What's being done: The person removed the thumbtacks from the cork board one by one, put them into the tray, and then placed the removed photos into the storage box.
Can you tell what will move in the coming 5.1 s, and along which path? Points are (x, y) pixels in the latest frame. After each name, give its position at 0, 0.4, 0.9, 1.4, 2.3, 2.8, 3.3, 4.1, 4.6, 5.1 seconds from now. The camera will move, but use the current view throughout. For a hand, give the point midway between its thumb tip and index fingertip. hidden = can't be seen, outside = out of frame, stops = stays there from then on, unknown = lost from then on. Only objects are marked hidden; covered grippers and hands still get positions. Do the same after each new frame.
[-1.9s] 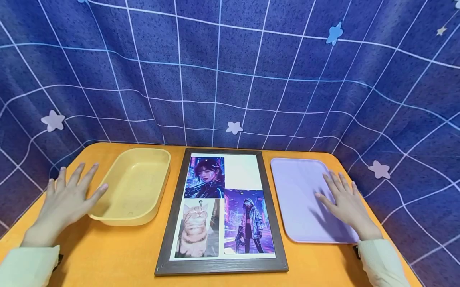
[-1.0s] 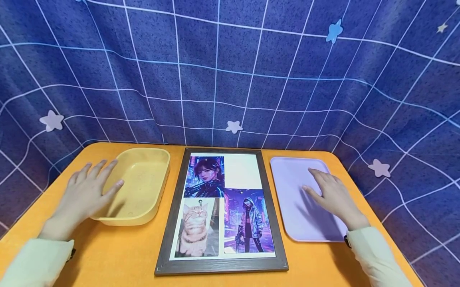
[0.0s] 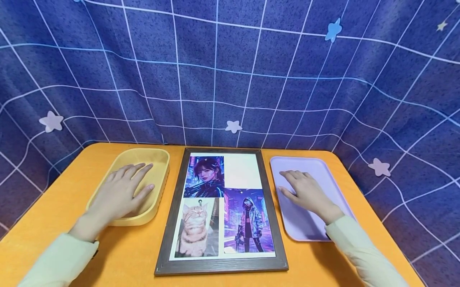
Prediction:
left hand: (147, 176) (160, 180) (178, 188) (193, 198) (217, 212) (223, 214) (226, 217) stops
right hand: (275, 181) (265, 183) (255, 187) (248, 190) (237, 193) (234, 193) stops

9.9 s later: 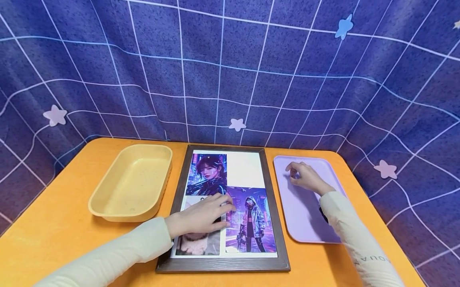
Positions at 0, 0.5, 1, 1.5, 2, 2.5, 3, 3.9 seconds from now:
right hand: (284, 175) (285, 177) (285, 178) (285, 177) (281, 175) (271, 178) (261, 184) (254, 191)

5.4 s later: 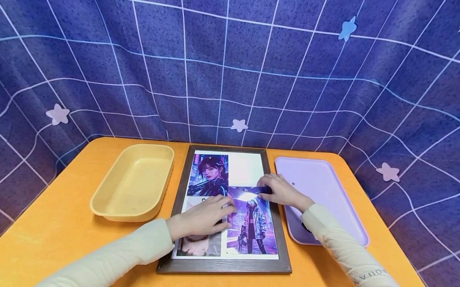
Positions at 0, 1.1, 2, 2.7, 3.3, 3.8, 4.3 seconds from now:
left hand: (230, 218) (219, 201) (169, 175) (121, 161) (107, 167) (105, 170) (105, 172)
right hand: (253, 193) (253, 192) (253, 192) (253, 192) (254, 190) (255, 187) (256, 183)

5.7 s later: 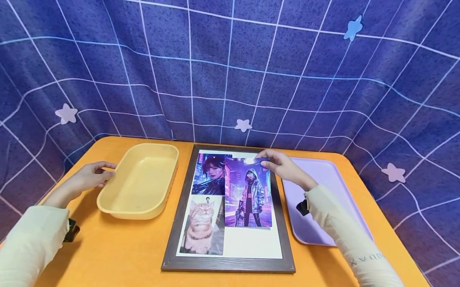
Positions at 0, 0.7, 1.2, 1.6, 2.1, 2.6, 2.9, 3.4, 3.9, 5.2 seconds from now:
purple photo of hooded figure: (248, 192) (243, 182) (220, 175) (198, 173) (169, 165) (147, 163) (145, 170) (142, 180) (145, 181) (148, 187)
right hand: (254, 161) (249, 153) (228, 146) (208, 143) (183, 136) (165, 136) (160, 142) (152, 151) (154, 152) (165, 154)

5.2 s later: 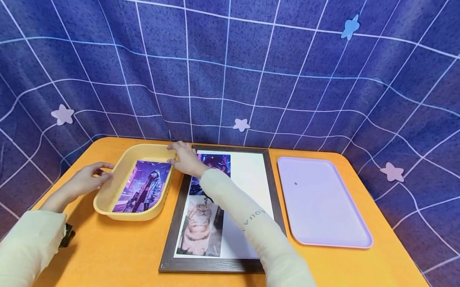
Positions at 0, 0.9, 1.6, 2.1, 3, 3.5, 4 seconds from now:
left hand: (109, 171) (118, 161) (162, 159) (183, 170) (191, 176) (193, 180) (195, 184)
right hand: (163, 154) (194, 152) (209, 151) (210, 152) (205, 155) stops

